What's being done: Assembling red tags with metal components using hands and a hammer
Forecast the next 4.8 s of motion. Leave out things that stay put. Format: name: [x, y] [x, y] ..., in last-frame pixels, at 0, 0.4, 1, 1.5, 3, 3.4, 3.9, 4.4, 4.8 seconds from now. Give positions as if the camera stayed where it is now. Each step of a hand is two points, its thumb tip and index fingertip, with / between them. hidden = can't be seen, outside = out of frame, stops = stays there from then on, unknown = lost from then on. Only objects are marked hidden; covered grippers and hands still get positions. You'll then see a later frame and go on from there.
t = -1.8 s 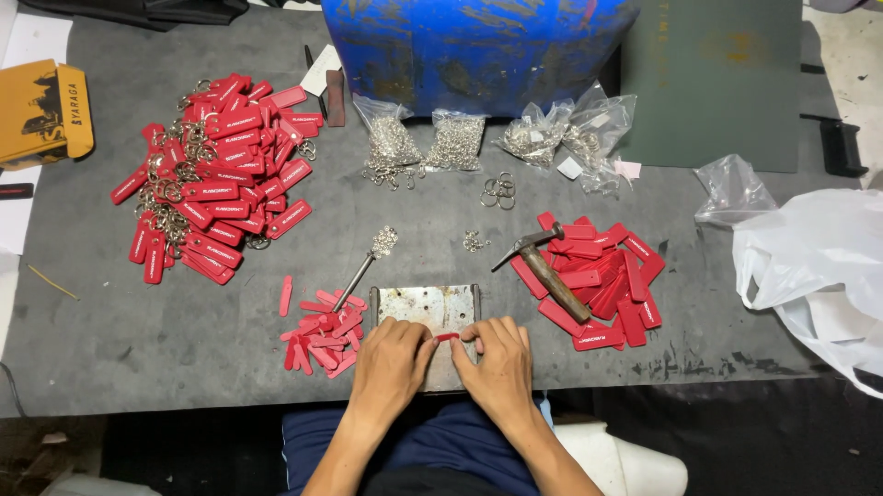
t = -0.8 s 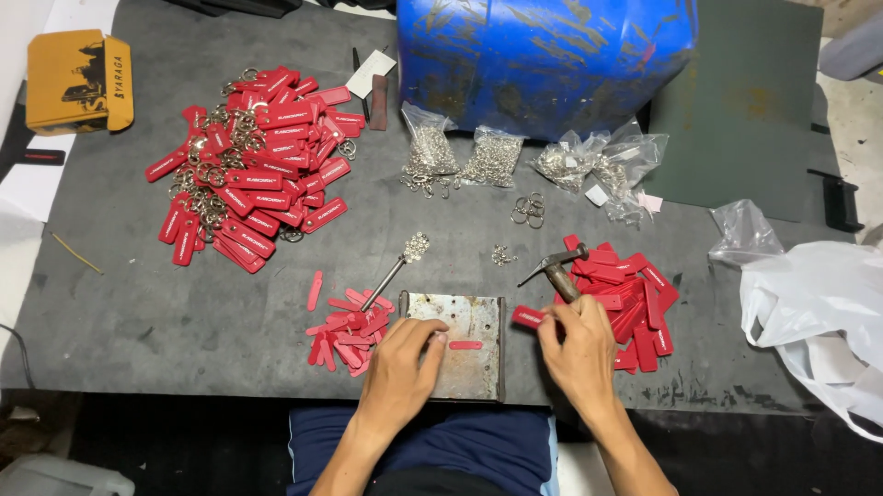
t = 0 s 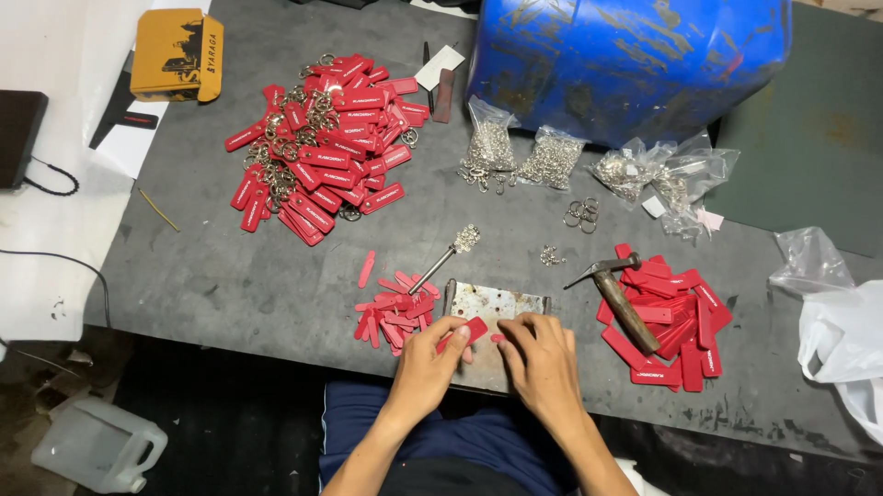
narrow red strap: [499, 338] [493, 343] [501, 346] [503, 346] [506, 304] [517, 303] stops
red tag with white lettering: [462, 335] [460, 340] [469, 353] [469, 355] [475, 316] [486, 317] stops
left hand: [467, 330]/[474, 339] [465, 337]/[475, 337] [476, 352]/[487, 350] [480, 351]/[488, 352] [480, 313]/[488, 312] [493, 312]/[498, 311] stops
right hand: [499, 340]/[502, 323] [503, 340]/[495, 343] [490, 348]/[496, 333] [492, 346]/[498, 333] [553, 253]/[558, 258] [550, 258]/[553, 258] [521, 310]/[517, 313] [506, 316]/[504, 315] [510, 315]/[506, 320]

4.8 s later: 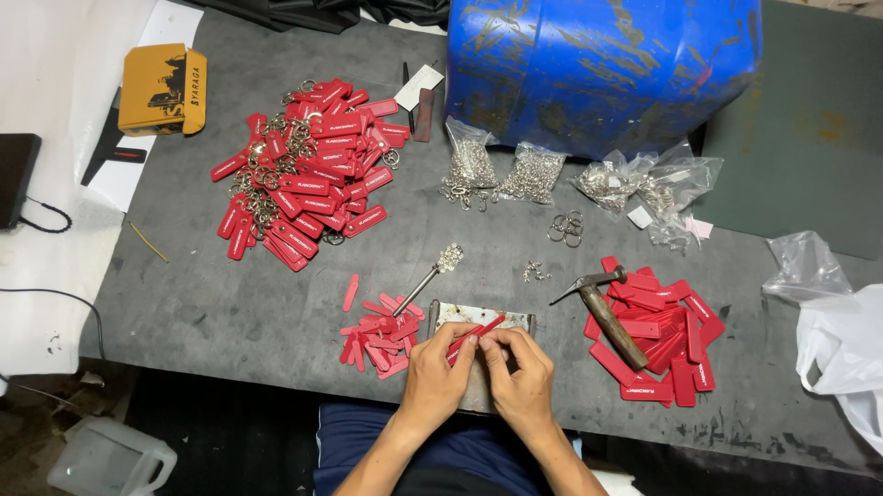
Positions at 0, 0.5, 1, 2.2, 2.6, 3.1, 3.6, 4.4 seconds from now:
narrow red strap: [494, 322] [494, 329] [508, 333] [484, 344] [490, 358] [479, 353] [461, 316] [468, 294]
red tag with white lettering: [464, 343] [468, 343] [481, 353] [453, 362] [456, 373] [447, 368] [432, 332] [441, 311]
left hand: [472, 338]/[476, 331] [468, 344]/[478, 337] [494, 357]/[492, 340] [458, 356]/[465, 359] [463, 367]/[469, 375] [451, 363]/[459, 377] [438, 327]/[443, 340] [448, 306]/[450, 324]
right hand: [487, 339]/[484, 344] [480, 340]/[483, 353] [498, 338]/[504, 362] [483, 378]/[488, 396] [490, 362]/[488, 366] [480, 355]/[478, 364] [514, 304]/[510, 309] [568, 230]/[571, 235]

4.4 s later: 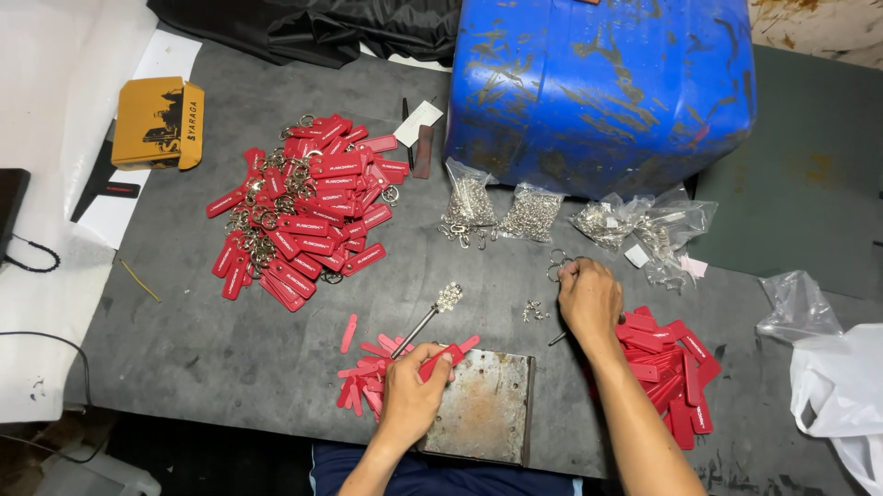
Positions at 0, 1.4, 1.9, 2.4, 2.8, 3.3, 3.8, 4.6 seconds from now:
narrow red strap: [469, 343] [436, 340] [446, 359] [452, 380] [459, 386] [462, 392] [467, 394] [475, 394]
red tag with white lettering: [441, 361] [410, 361] [417, 377] [426, 394] [428, 403] [433, 408] [435, 410] [442, 413]
small metal connector link: hidden [486, 250] hidden hidden hidden [455, 397] [461, 398] [466, 399]
left hand: [449, 356]/[451, 374] [415, 357]/[422, 367] [429, 370]/[431, 389] [435, 390]/[438, 405] [436, 398]/[439, 412] [441, 404]/[444, 417] [446, 404]/[448, 419] [450, 407]/[456, 418]
right hand: [566, 272]/[569, 276] [495, 255]/[494, 262] [460, 361]/[457, 356] [465, 389]/[465, 385] [453, 410]/[466, 379] [458, 415]/[452, 386] [469, 405]/[466, 395] [487, 396]/[480, 388]

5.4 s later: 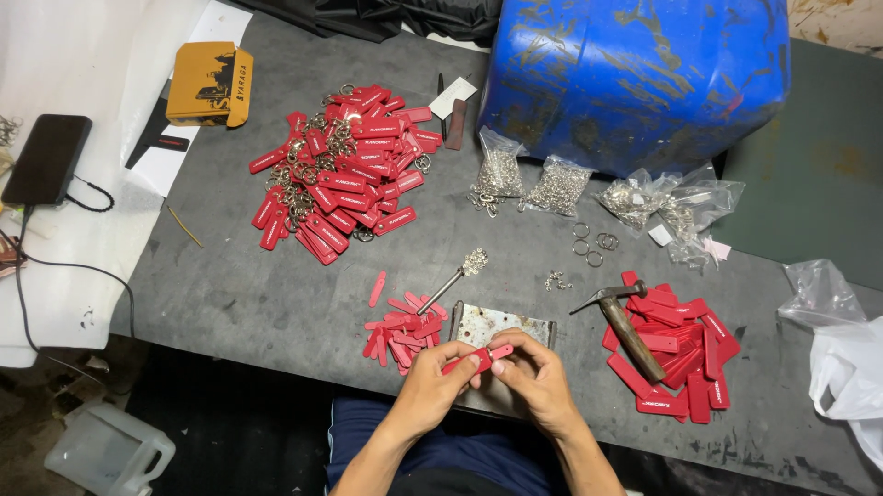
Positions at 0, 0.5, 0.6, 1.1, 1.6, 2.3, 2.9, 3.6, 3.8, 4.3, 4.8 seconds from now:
narrow red strap: [501, 351] [503, 355] [501, 355] [488, 365] [493, 376] [498, 379] [492, 371] [498, 368] [500, 370] [500, 370] [492, 369]
red tag with white lettering: [466, 362] [469, 366] [468, 365] [468, 369] [474, 377] [480, 380] [480, 370] stops
small metal connector link: [490, 354] [492, 359] [492, 360] [497, 367] [502, 374] [507, 379] [507, 374] [508, 370] [508, 371] [509, 371] hidden
left hand: [480, 358]/[484, 372] [483, 362]/[485, 375] [480, 361]/[480, 377] [477, 365]/[479, 382] [483, 374]/[477, 394] [489, 377]/[482, 390] [482, 366]/[472, 357] stops
right hand: [493, 365]/[491, 350] [497, 370]/[490, 347] [501, 365]/[492, 340] [494, 369]/[496, 362] [498, 378]/[496, 368] [507, 376]/[504, 375] [503, 369]/[505, 366] [509, 282]/[506, 278] [493, 265]/[491, 257] [500, 263]/[500, 266] [498, 372]/[503, 368]

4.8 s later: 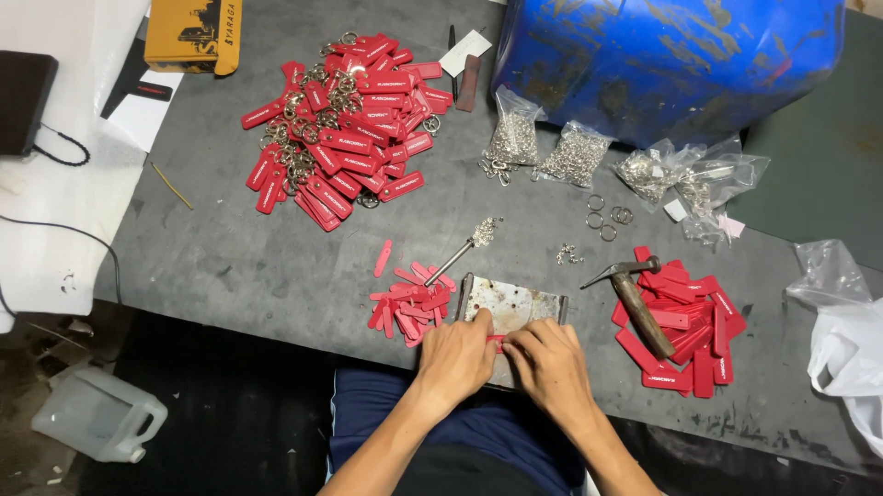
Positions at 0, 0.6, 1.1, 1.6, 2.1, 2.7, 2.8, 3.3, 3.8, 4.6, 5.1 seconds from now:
narrow red strap: [498, 342] [496, 343] [497, 341] [496, 342] [505, 359] [515, 354] [519, 350] [515, 340] [513, 340] [512, 337] [515, 327]
metal key ring: hidden hidden hidden hidden hidden [536, 359] [542, 356] [536, 343] [532, 346] [530, 344] [532, 333]
left hand: [491, 342]/[481, 332] [487, 342]/[480, 331] [481, 341]/[482, 335] [479, 348]/[488, 334] [490, 354]/[493, 350] [494, 354]/[503, 350] [500, 350]/[507, 346] [501, 350]/[503, 341] [499, 344]/[509, 332] [462, 291]/[470, 278] [454, 271]/[455, 253]
right hand: [505, 344]/[510, 341] [503, 344]/[507, 349] [504, 342]/[509, 339] [506, 340]/[511, 339] [512, 365]/[510, 351] [524, 358]/[522, 347] [530, 351]/[527, 346] [523, 355]/[525, 350] [520, 345]/[519, 337] [513, 346]/[517, 332] [514, 335]/[518, 322]

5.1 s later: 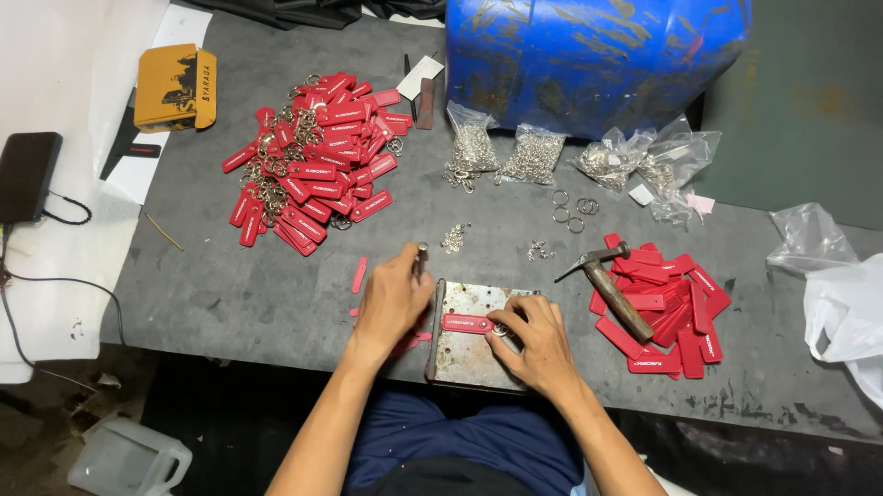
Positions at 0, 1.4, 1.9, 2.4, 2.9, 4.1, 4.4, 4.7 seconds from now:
narrow red strap: [488, 325] hidden hidden hidden [483, 322] [500, 351] [496, 348] [498, 362]
red tag with white lettering: [466, 324] hidden hidden hidden [462, 318] [490, 354] [487, 349] [490, 362]
metal key ring: [501, 328] [491, 330] [491, 330] [491, 330] [491, 330] [507, 343] [505, 342] [508, 358]
small metal connector link: [497, 327] [492, 324] [492, 324] [492, 324] [492, 324] [504, 347] [501, 345] [504, 360]
steel rivet punch rod: [419, 262] [490, 312] [482, 316] [473, 322] [421, 248] [407, 263] stops
wooden-handled hammer: [614, 298] [617, 282] [529, 363] [535, 377] [611, 293] [608, 301] stops
left hand: [423, 277]/[423, 260] [478, 316]/[495, 316] [462, 323]/[486, 316] [469, 318]/[485, 314] [431, 254]/[425, 249] [494, 354]/[502, 366] [491, 351]/[498, 362] [496, 360]/[496, 377]
right hand: [489, 333]/[490, 320] [612, 283]/[632, 287] [540, 385]/[553, 354] [538, 392]/[557, 402] [613, 306]/[627, 290] [513, 336]/[507, 338] [527, 337]/[507, 325] [512, 354]/[511, 343]

